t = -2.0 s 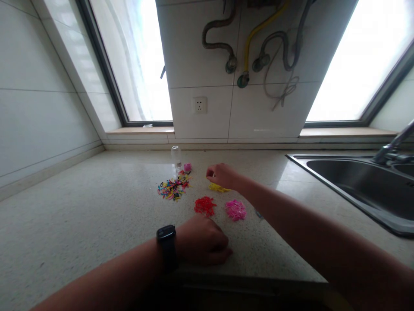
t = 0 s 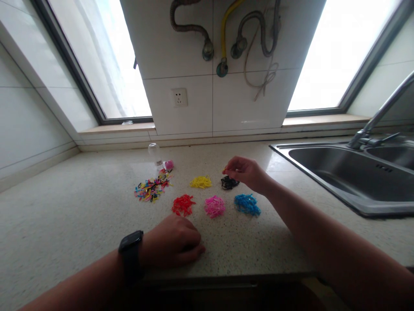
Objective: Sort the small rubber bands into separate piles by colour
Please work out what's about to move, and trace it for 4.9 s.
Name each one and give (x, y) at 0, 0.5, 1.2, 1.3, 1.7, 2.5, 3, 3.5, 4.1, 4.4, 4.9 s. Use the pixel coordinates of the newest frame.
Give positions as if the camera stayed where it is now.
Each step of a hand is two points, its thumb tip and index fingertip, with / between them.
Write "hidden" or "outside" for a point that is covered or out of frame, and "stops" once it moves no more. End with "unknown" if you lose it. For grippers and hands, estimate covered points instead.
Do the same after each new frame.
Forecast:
right hand: (224, 173)/(228, 171) (223, 174)/(226, 173) (224, 174)/(229, 172) (224, 173)/(229, 171) (223, 174)/(221, 172) (221, 185)/(209, 172) (232, 169)/(218, 164) (233, 167)/(224, 164) (242, 161)/(237, 161) (239, 167)/(236, 167) (239, 168)/(235, 168)

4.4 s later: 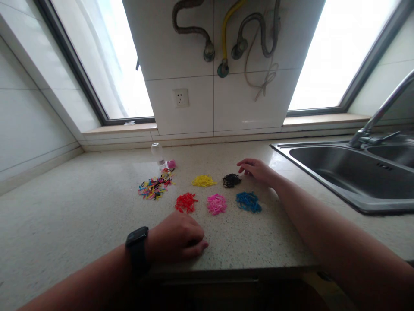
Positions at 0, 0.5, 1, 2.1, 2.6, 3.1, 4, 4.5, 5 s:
small black rubber band: hidden hidden hidden hidden (157, 180) (178, 191) (243, 196) (253, 193) (239, 183)
left hand: (205, 245)/(189, 249) (204, 245)/(188, 249) (204, 245)/(189, 248) (157, 184)/(162, 182) (157, 183)/(159, 183) (175, 190)/(178, 188) (243, 203)/(239, 201) (252, 199)/(249, 196) (241, 184)/(235, 187)

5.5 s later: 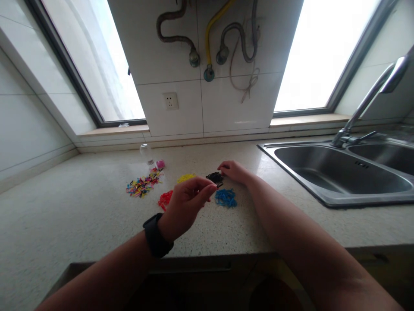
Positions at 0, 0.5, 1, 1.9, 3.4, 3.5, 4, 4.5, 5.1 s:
small black rubber band: (217, 186) (211, 180) (210, 171) hidden hidden hidden hidden hidden hidden
small red rubber band: hidden hidden hidden hidden (155, 181) (156, 181) (187, 183) (187, 176) (181, 173)
left hand: (215, 188)/(214, 191) (207, 181)/(208, 184) (210, 171)/(209, 171) (232, 287)/(243, 267) (209, 279)/(222, 264) (209, 279)/(221, 264) (210, 281)/(225, 258) (206, 277)/(221, 264) (207, 276)/(221, 263)

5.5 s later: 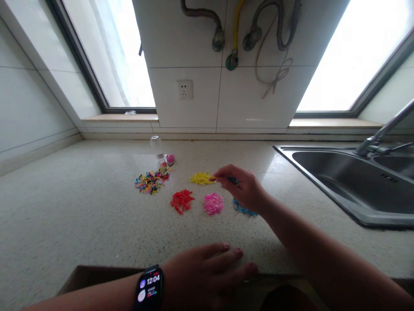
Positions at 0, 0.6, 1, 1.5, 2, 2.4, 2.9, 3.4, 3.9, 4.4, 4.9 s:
small red rubber band: (212, 179) (213, 179) (215, 180) (216, 176) (217, 173) (220, 171) (220, 176) (222, 176) (221, 176) (221, 175) (218, 174)
left hand: (233, 296)/(248, 280) (232, 294)/(249, 278) (233, 298)/(248, 279) (236, 297)/(248, 278) (235, 295)/(249, 282) (240, 295)/(255, 271) (236, 296)/(250, 277) (237, 289)/(254, 272) stops
right hand: (218, 179)/(215, 178) (219, 178)/(215, 176) (219, 178)/(215, 177) (220, 178)/(216, 177) (220, 176)/(216, 174) (224, 176)/(221, 173) (222, 177)/(219, 175) (224, 177)/(220, 174) (224, 178)/(221, 175) (225, 177)/(222, 174) (222, 180)/(221, 179)

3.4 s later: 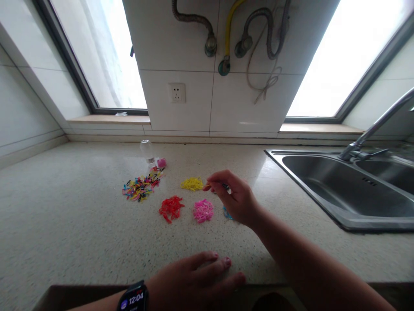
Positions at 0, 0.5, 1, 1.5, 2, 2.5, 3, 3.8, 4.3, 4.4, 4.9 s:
left hand: (224, 301)/(242, 282) (224, 302)/(241, 281) (224, 304)/(241, 281) (224, 303)/(241, 281) (223, 304)/(240, 282) (223, 308)/(240, 287) (222, 308)/(238, 289) outside/(238, 290) outside/(227, 307) (211, 290)/(222, 281) (154, 180)/(158, 171)
right hand: (212, 185)/(209, 182) (213, 186)/(209, 183) (213, 185)/(210, 181) (211, 188)/(209, 187) (208, 190)/(205, 190) (201, 196)/(197, 181) (198, 199)/(194, 183) (232, 169)/(229, 167) (233, 177)/(227, 170) stops

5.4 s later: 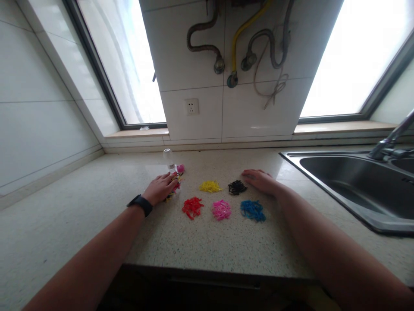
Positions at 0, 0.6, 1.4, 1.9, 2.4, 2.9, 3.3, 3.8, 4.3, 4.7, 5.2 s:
small yellow rubber band: hidden hidden hidden hidden (176, 179) (176, 179) (182, 180) (206, 194) (216, 208) (215, 209) (209, 193)
left hand: (175, 184)/(178, 180) (173, 179)/(175, 177) (175, 180)/(178, 176) (176, 179)/(179, 176) (174, 181)/(175, 179) (175, 182)/(176, 177) (184, 183)/(182, 179) (206, 196)/(200, 192) (216, 212)/(208, 205) (215, 211)/(209, 205) (209, 194)/(205, 193)

